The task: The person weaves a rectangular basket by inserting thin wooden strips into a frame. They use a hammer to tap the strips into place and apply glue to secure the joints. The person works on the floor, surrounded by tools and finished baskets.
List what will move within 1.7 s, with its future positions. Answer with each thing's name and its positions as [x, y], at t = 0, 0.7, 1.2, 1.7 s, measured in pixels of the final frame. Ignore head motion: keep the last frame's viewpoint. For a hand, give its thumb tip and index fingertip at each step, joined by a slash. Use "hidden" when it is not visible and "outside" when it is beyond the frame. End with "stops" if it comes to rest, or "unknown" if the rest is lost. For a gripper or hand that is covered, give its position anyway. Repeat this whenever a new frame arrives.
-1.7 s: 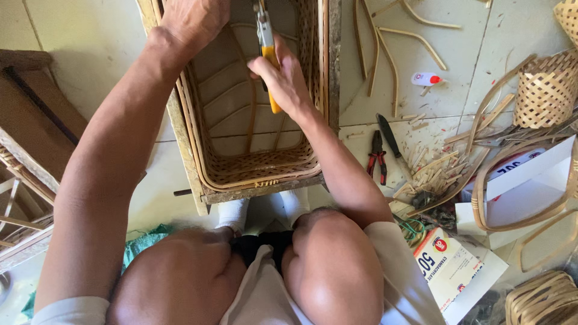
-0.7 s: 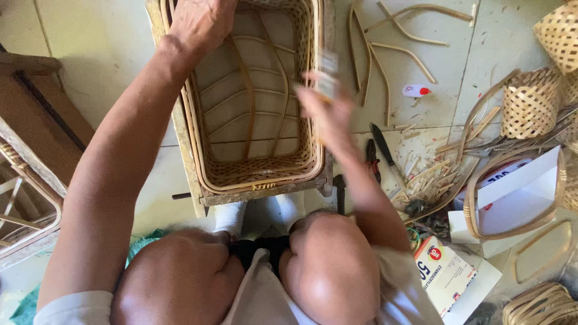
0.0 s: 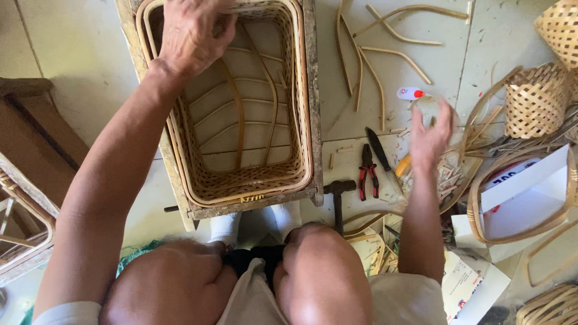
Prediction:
yellow-handled pruning shears: [408, 161] [421, 137] stops
rectangular woven basket in wooden frame: [230, 104] [233, 102] [237, 98] [239, 94]
left hand: [224, 23]/[228, 9] [228, 25]/[226, 2] [234, 27]/[241, 17] [232, 32]/[238, 24]
right hand: [411, 113]/[434, 103] [241, 9]/[246, 18] [250, 12]/[249, 11] [250, 15]/[249, 15]

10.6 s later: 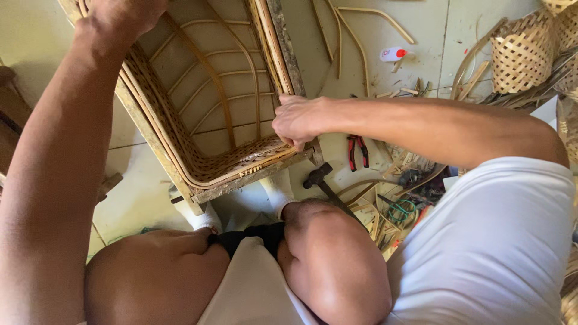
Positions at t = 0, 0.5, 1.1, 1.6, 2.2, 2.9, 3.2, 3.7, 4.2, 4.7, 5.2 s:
rectangular woven basket in wooden frame: [203, 81] [221, 83] [202, 94] [205, 90] [198, 92] [203, 83] [198, 88] [201, 88] [206, 85] [201, 86] [206, 79]
right hand: [302, 151]/[300, 143] [306, 151]/[303, 143] [197, 205]/[207, 195] [200, 205]/[213, 196] outside/[204, 9] outside [168, 61]/[175, 59] [140, 133]/[138, 126] [154, 127]/[142, 124] [267, 35]/[244, 27] [265, 36]/[251, 24]

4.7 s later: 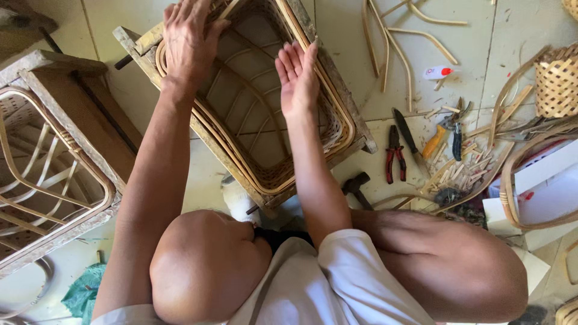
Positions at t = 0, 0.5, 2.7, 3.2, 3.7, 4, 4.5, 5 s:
rectangular woven basket in wooden frame: [255, 90] [259, 84] hidden hidden hidden [253, 98] [251, 96] [265, 101]
long curved rattan strip: [367, 27] [367, 27] hidden hidden [305, 78] [301, 70] [316, 80] [330, 92]

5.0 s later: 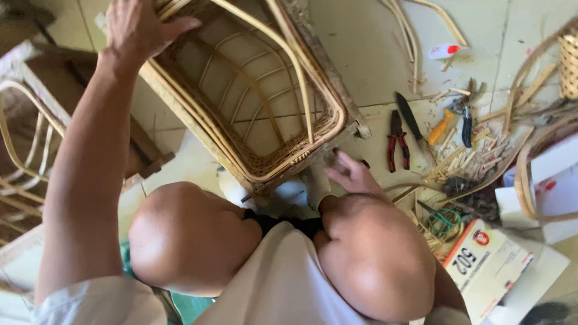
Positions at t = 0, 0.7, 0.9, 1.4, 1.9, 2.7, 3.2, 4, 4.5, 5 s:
rectangular woven basket in wooden frame: [242, 79] [246, 55] [234, 58] [264, 65] [230, 61] [237, 60] [236, 57] [243, 62] [251, 57] [262, 51]
long curved rattan strip: [280, 43] [308, 21] stops
hammer: [363, 165] [363, 165] [363, 165] [364, 189] [379, 100] [376, 115] [372, 135] outside [314, 65] [215, 111]
left hand: [194, 24]/[168, 9] [164, 73]/[147, 85] [173, 96]/[149, 77] [276, 148]/[270, 115] [274, 142]/[267, 118] [276, 144]/[271, 119] [276, 140]/[267, 121] [282, 148]/[278, 120] [166, 77]/[146, 83] [180, 89]/[158, 87]
right hand: [330, 163]/[338, 156] [362, 48]/[363, 36] [373, 105]/[374, 95] [332, 253]/[338, 248] [369, 101]/[367, 96] [369, 112]/[366, 105] [364, 121]/[359, 117] outside/[364, 4] [307, 21]/[286, 37] [209, 57]/[191, 81]

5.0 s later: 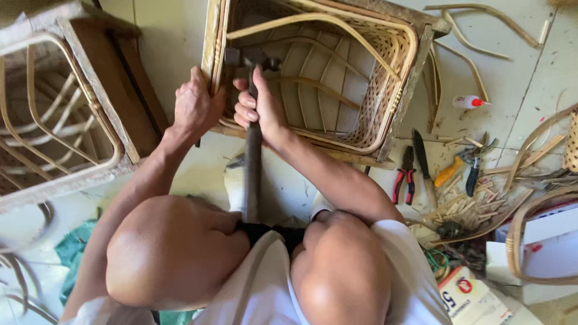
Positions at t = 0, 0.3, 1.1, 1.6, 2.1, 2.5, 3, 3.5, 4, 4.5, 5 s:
rectangular woven basket in wooden frame: [312, 72] [313, 69] [310, 70] [316, 67] [304, 68] [298, 69] [292, 73] [296, 85] [287, 82] [286, 73] [306, 84]
hammer: [254, 117] [262, 110] [315, 63] [262, 113] [280, 152] [387, 209] [381, 208] [342, 237] [305, 172] [197, 120] [275, 157]
left hand: [226, 88]/[206, 81] [225, 88]/[205, 80] [231, 44]/[209, 32] [234, 45]/[215, 29] [223, 31]/[208, 22] [257, 100]/[230, 115] [223, 131]/[218, 139] [224, 131]/[222, 147] [227, 135]/[222, 145] [231, 139]/[226, 147] [233, 162]/[231, 160]
right hand: [266, 68]/[243, 86] [273, 61]/[250, 78] outside [254, 113]/[265, 112] [287, 165]/[291, 144] [386, 218]/[392, 222] [357, 259]/[363, 253] [309, 288]/[307, 269] [301, 178]/[296, 157] [213, 131]/[216, 120] [284, 169]/[284, 152]

